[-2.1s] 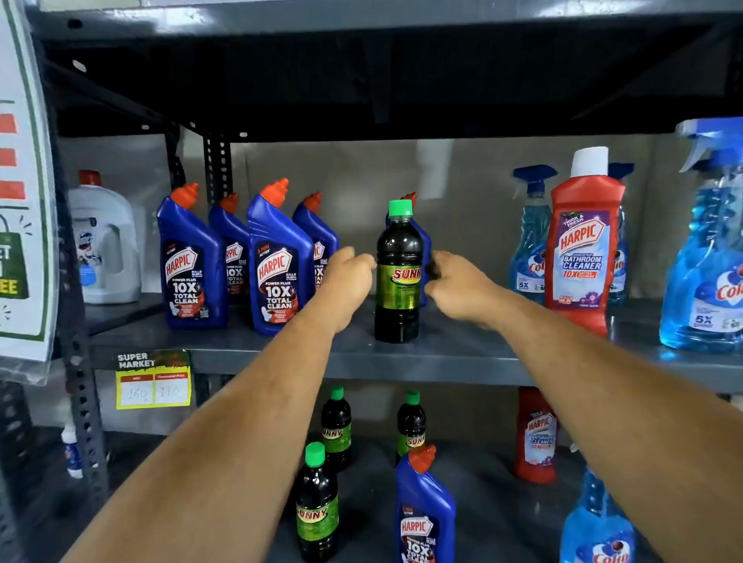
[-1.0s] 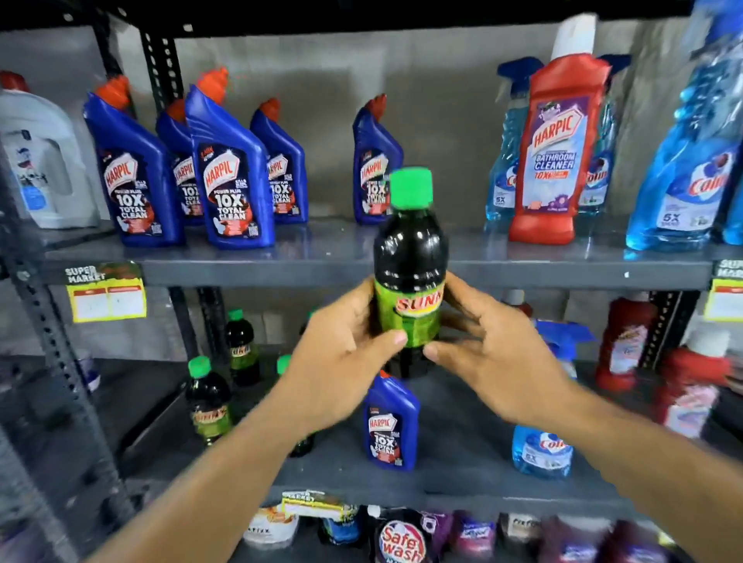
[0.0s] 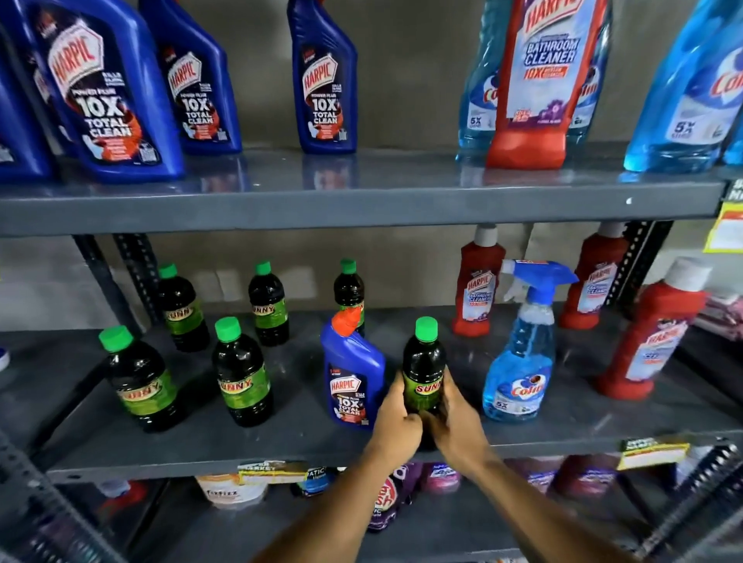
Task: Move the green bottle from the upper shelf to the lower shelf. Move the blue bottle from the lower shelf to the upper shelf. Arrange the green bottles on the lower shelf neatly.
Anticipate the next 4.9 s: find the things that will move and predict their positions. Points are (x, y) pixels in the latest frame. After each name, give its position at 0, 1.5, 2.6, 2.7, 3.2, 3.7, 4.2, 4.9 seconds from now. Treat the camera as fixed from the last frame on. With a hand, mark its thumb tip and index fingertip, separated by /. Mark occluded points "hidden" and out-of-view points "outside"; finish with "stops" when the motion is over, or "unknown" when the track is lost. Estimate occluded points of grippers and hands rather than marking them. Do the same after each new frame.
dark Sunny bottle with green cap and label: (424, 371) (336, 367) (336, 367) (336, 367) (336, 367) (336, 367) (375, 372) (330, 369)
blue Harpic bottle with orange cap: (353, 371) (345, 333) (306, 53) (308, 53) (307, 50) stops
left hand: (410, 425)/(414, 372) (312, 388)/(335, 341) (278, 104)/(260, 68) (280, 102)/(259, 54) (278, 111)/(269, 79) (351, 370)/(340, 329) (381, 425)/(396, 388) (329, 424)/(339, 375)
right hand: (424, 419)/(432, 361) (357, 380)/(359, 348) (326, 81)/(338, 61) (327, 88)/(344, 67) (331, 93)/(348, 71) (444, 371)/(449, 328) (411, 415)/(403, 380) (361, 417)/(357, 369)

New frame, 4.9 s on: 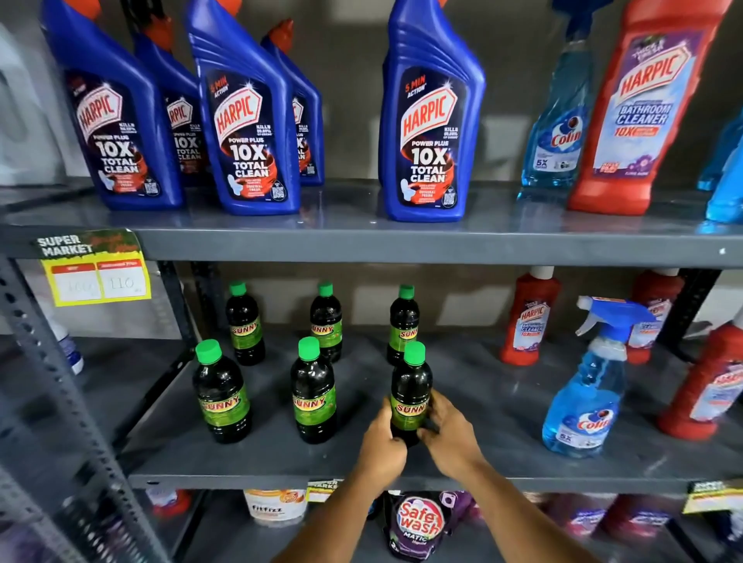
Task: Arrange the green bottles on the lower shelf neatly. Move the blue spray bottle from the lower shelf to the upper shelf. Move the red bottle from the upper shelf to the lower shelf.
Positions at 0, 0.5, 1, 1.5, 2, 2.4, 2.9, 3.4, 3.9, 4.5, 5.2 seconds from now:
blue Colin spray bottle: (592, 387) (592, 387) (592, 387) (593, 381) (598, 375) (697, 105) (559, 99) (551, 82) (598, 95) stops
red Harpic bottle with white cap: (644, 93) (644, 93) (644, 93) (644, 93) (644, 93) (644, 93) (644, 93) (644, 93) (655, 86) (698, 130) (579, 383)
left hand: (397, 446)/(402, 398) (404, 447)/(391, 397) (507, 484)/(485, 417) (593, 432)/(575, 389) (601, 444)/(571, 380) (648, 190)/(642, 122) (533, 128)/(525, 98) (531, 131)/(503, 89) (682, 97)/(657, 112) (681, 199)/(695, 177) (580, 407)/(580, 390)
right hand: (423, 440)/(417, 393) (423, 440)/(425, 383) (559, 456)/(556, 425) (604, 438)/(595, 391) (625, 408)/(625, 373) (730, 164)/outside (583, 115)/(571, 104) (599, 98)/(604, 75) (658, 128)/(650, 108) (715, 187)/(710, 156) (595, 408)/(586, 382)

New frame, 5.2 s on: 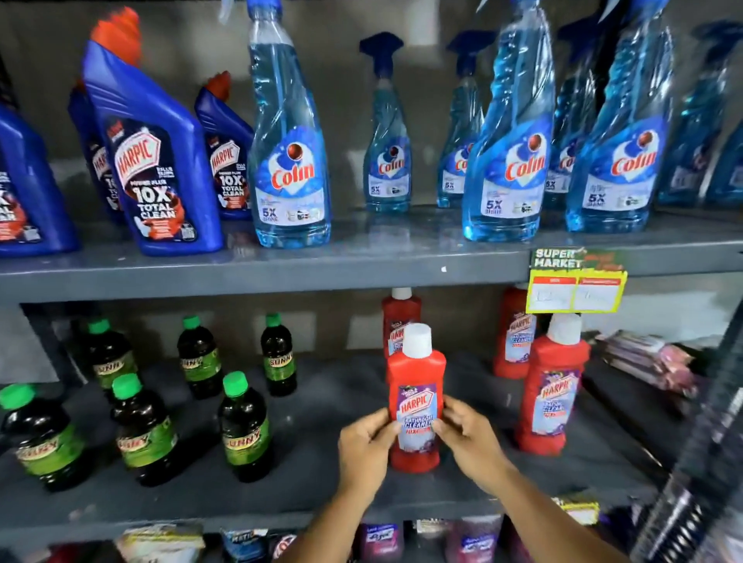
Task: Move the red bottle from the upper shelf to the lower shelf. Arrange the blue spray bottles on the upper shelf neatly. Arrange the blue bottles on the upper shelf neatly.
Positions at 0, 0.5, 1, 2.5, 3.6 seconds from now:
blue Colin spray bottle: (287, 125) (287, 125) (287, 125) (386, 109) (364, 104)
left hand: (402, 426)/(406, 409) (401, 416)/(402, 399) (299, 306)/(280, 263) (364, 170)/(342, 145) (103, 226)/(97, 208)
right hand: (433, 425)/(428, 399) (427, 416)/(426, 392) (433, 323)/(452, 289) (404, 194)/(410, 160) (192, 232)/(200, 201)

